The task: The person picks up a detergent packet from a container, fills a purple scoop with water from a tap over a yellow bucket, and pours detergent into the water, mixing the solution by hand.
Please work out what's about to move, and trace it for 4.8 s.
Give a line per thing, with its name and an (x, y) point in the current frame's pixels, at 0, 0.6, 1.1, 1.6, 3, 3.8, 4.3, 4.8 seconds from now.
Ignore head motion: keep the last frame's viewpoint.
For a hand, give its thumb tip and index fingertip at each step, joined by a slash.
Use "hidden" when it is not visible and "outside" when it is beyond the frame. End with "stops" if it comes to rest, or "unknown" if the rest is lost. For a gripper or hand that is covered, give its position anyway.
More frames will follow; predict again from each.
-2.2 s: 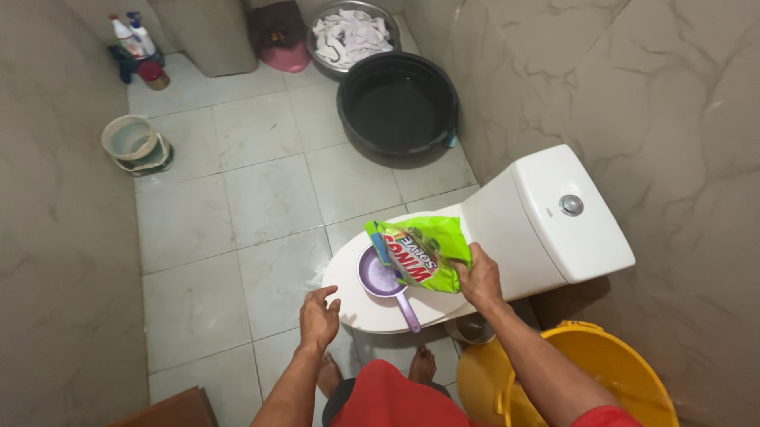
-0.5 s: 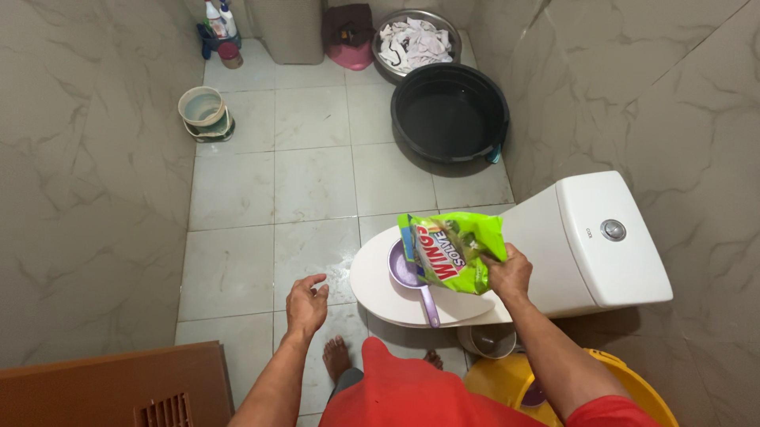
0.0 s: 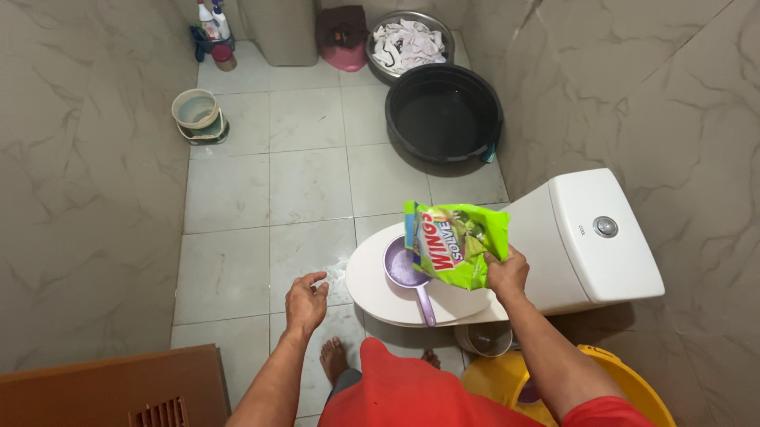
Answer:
green detergent packet: (456, 243) (484, 248) (438, 258) (447, 252) (170, 218) (222, 89) (244, 5) outside
left hand: (325, 284)/(324, 275) (385, 283)/(379, 273) (359, 285)/(353, 276) (356, 283)/(350, 272) (133, 232)/(140, 229) (175, 83)/(177, 89) (203, 12)/(204, 9) outside
right hand: (486, 253)/(493, 243) (511, 268)/(517, 260) (479, 271)/(475, 258) (492, 271)/(491, 259) (283, 219)/(294, 195) (255, 58)/(256, 52) outside outside

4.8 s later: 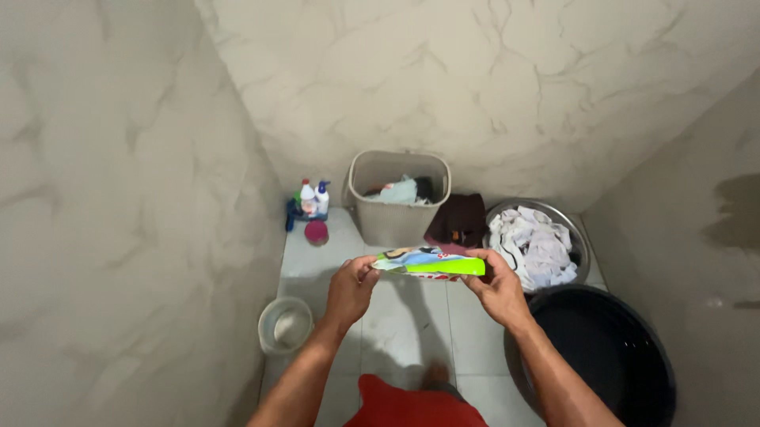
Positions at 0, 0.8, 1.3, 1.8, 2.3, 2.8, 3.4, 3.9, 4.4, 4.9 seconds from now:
green detergent packet: (427, 263) (394, 169) (378, 180) stops
left hand: (376, 273)/(375, 260) (356, 161)/(352, 157) (360, 156)/(357, 153) (440, 150)/(444, 141) (536, 267)/(552, 265) outside outside outside outside outside
right hand: (465, 274)/(467, 256) (426, 163)/(425, 151) (427, 158)/(440, 141) (479, 172)/(496, 165) (553, 329)/(575, 341) outside outside outside outside outside

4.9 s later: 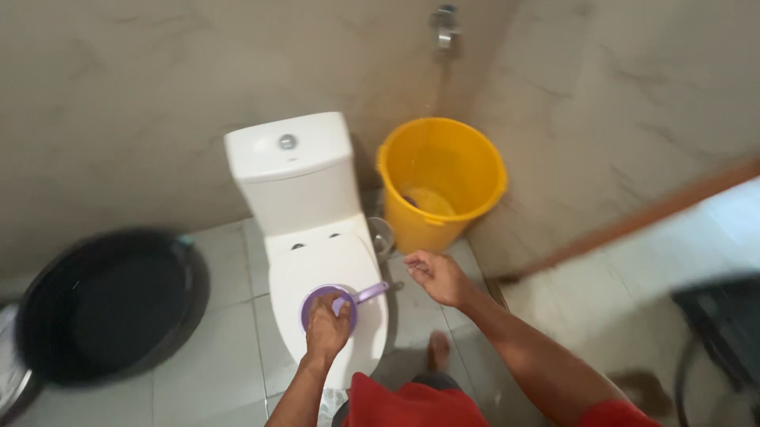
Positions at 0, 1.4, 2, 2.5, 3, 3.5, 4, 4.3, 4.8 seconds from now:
purple plastic scoop: (329, 310) (322, 327) (317, 337) (296, 339) (342, 355) (400, 393) outside outside outside
left hand: (346, 305)/(337, 295) (348, 363)/(335, 363) (342, 342)/(361, 340) (325, 359)/(337, 344) (366, 386)/(374, 373) outside/(411, 426) outside outside outside
right hand: (412, 271)/(409, 263) (361, 326)/(360, 317) (363, 344)/(367, 338) (365, 370)/(367, 360) (357, 364)/(332, 367) (384, 380)/(368, 400) outside (458, 394)/(455, 395) (460, 397)/(450, 389)

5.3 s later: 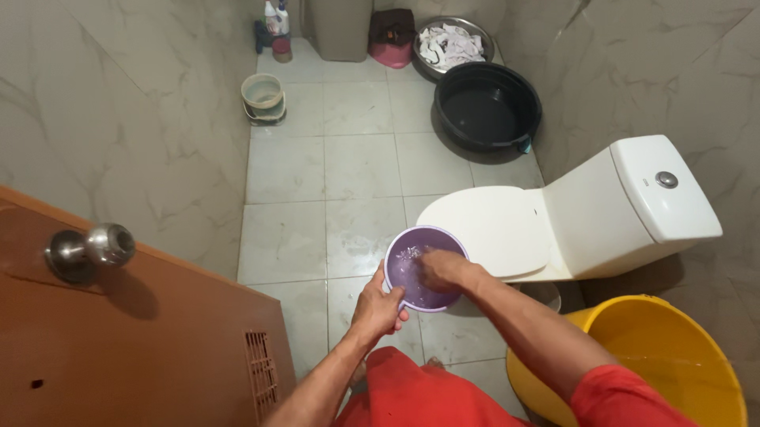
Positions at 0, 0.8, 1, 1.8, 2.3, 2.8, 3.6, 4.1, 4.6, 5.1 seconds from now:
purple plastic scoop: (426, 269) (427, 265) (426, 263) (429, 259) (430, 257) (438, 259) (444, 267) (445, 266) stops
left hand: (400, 290)/(383, 257) (402, 289)/(382, 254) (400, 286)/(382, 251) (404, 282)/(386, 245) (403, 282)/(383, 242) (410, 283)/(393, 242) (417, 290)/(401, 251) (417, 287)/(403, 248) stops
right hand: (422, 279)/(423, 273) (419, 274)/(415, 261) (414, 288)/(407, 282) (414, 278)/(409, 273) (427, 273)/(426, 263) (425, 273)/(403, 254) (440, 287)/(440, 283) (440, 269)/(441, 253) (435, 277)/(433, 268) (427, 282)/(418, 273)

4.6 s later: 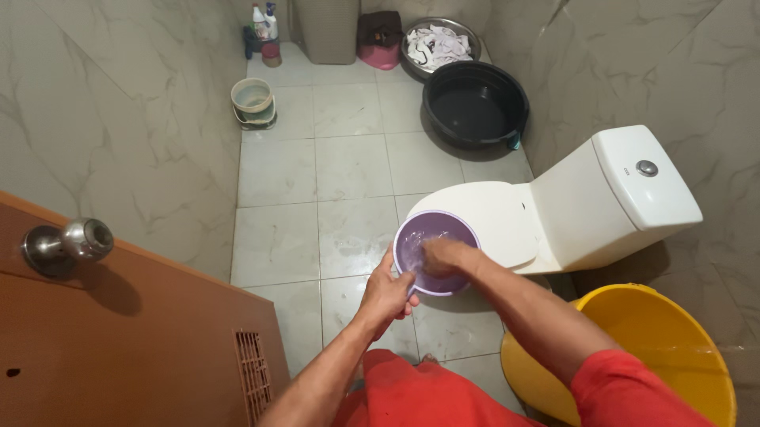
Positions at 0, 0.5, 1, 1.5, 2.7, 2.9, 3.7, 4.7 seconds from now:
right hand: (426, 270)/(425, 262) (418, 275)/(410, 266) (430, 266)/(425, 256) (419, 275)/(408, 268) (421, 277)/(415, 261) (433, 278)/(430, 268) (435, 279)/(438, 275) (419, 276)/(415, 265)

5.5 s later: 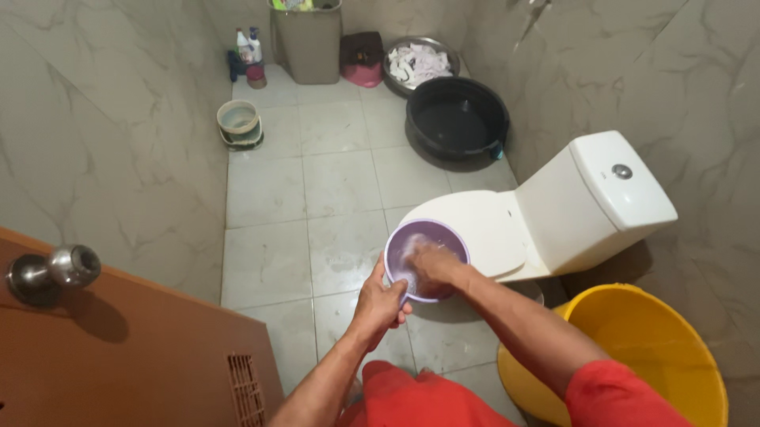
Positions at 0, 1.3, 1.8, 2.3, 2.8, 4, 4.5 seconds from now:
right hand: (422, 285)/(419, 276) (430, 288)/(432, 285) (423, 283)/(428, 282) (420, 287)/(424, 287) (422, 290)/(421, 288) (412, 274)/(408, 248) (425, 286)/(426, 283)

